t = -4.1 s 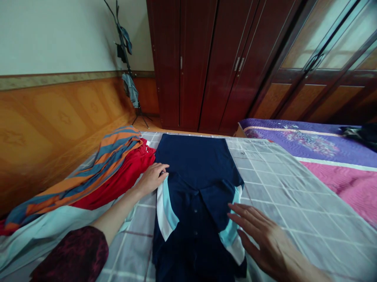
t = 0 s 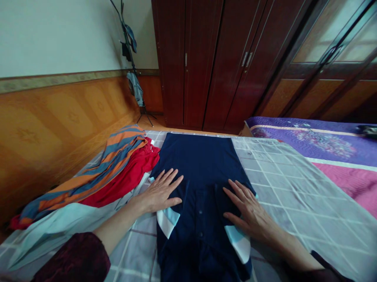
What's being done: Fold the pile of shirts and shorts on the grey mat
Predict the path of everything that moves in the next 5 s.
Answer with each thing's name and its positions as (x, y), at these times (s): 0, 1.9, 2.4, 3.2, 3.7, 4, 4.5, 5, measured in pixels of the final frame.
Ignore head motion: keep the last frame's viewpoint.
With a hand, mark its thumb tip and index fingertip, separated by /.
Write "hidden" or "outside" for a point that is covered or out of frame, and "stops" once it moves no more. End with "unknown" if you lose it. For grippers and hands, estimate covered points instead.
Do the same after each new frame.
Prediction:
navy blue polo shirt: (201, 194) (202, 183) (201, 182) (202, 192) (202, 193) (199, 192) (201, 192) (198, 191)
left hand: (178, 201)/(184, 179) (177, 176)/(177, 177) (172, 189)/(168, 189) (166, 203)/(157, 207) (185, 166)/(178, 171) (183, 167)/(179, 167) (180, 168)/(178, 166) (183, 169)/(184, 164)
right hand: (229, 213)/(223, 192) (225, 172)/(232, 178) (240, 191)/(245, 197) (259, 214)/(268, 228) (224, 171)/(226, 176) (220, 166)/(216, 163) (222, 170)/(219, 157) (201, 190)/(199, 173)

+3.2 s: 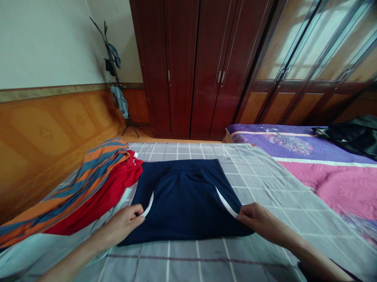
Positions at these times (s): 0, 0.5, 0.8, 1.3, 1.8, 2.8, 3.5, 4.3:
left hand: (148, 217)/(139, 222) (167, 176)/(162, 182) (165, 177)/(163, 178) (163, 178)/(162, 176) (167, 179)/(167, 174) (148, 196)/(149, 180) (134, 229)/(127, 236) (128, 245)/(149, 238)
right hand: (236, 215)/(245, 227) (205, 177)/(207, 182) (202, 173)/(198, 170) (203, 176)/(200, 164) (184, 198)/(182, 181) (184, 199)/(181, 181) (184, 198)/(181, 182) (247, 234)/(227, 222)

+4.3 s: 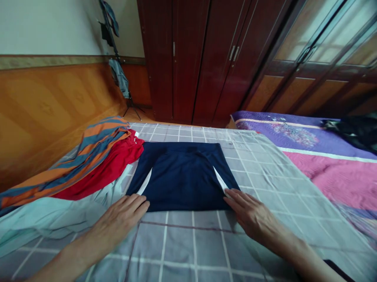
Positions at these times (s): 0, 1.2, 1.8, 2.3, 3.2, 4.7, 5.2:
navy blue polo shirt: (183, 177) (182, 183) (183, 182) (183, 181) (183, 178) (162, 184) (166, 189)
right hand: (241, 211)/(223, 200) (213, 218)/(208, 192) (195, 190)/(196, 172) (194, 189)/(197, 168) (231, 194)/(242, 198) (138, 223)/(140, 219) (153, 230)/(143, 226)

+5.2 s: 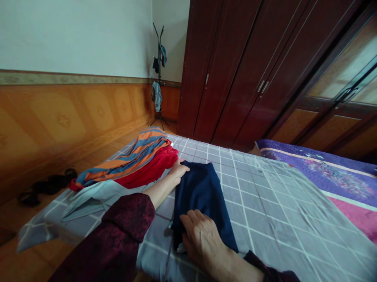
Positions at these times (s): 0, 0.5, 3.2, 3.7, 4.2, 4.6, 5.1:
navy blue polo shirt: (200, 200) (200, 201) (199, 197) (199, 195) (206, 195) (201, 199) (203, 190)
left hand: (190, 168)/(187, 158) (179, 172)/(183, 163) (201, 164)/(203, 163) (202, 165)/(204, 164) (205, 165)/(207, 166) (211, 181)/(215, 170) (190, 222)/(189, 219)
right hand: (190, 235)/(182, 229) (193, 240)/(187, 241) unknown

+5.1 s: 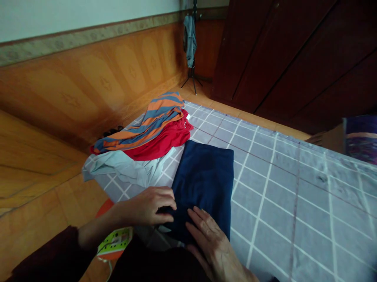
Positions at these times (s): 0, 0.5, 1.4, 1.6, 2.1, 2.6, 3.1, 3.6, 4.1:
navy blue polo shirt: (204, 186) (201, 190) (201, 192) (202, 193) (202, 193) (202, 194) (202, 195) (200, 197) (197, 196)
left hand: (174, 218)/(176, 214) (164, 213)/(167, 214) (166, 221)/(175, 221) (166, 223)/(174, 224) (174, 232)/(180, 219) (162, 226)/(176, 224) (171, 226)/(174, 229) (178, 186)/(178, 186) (209, 153)/(206, 145)
right hand: (195, 241)/(186, 225) (218, 246)/(197, 223) (226, 251)/(219, 239) (237, 253)/(232, 243) (235, 253)/(228, 237) (240, 265)/(226, 249) (232, 256)/(224, 245) unknown

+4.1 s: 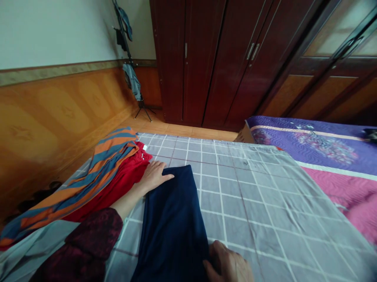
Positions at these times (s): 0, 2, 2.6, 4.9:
navy blue polo shirt: (172, 223) (314, 216) (299, 209) (253, 166)
left hand: (171, 174)/(167, 168) (282, 258)/(291, 251) (302, 257)/(294, 248) (142, 154)/(144, 146)

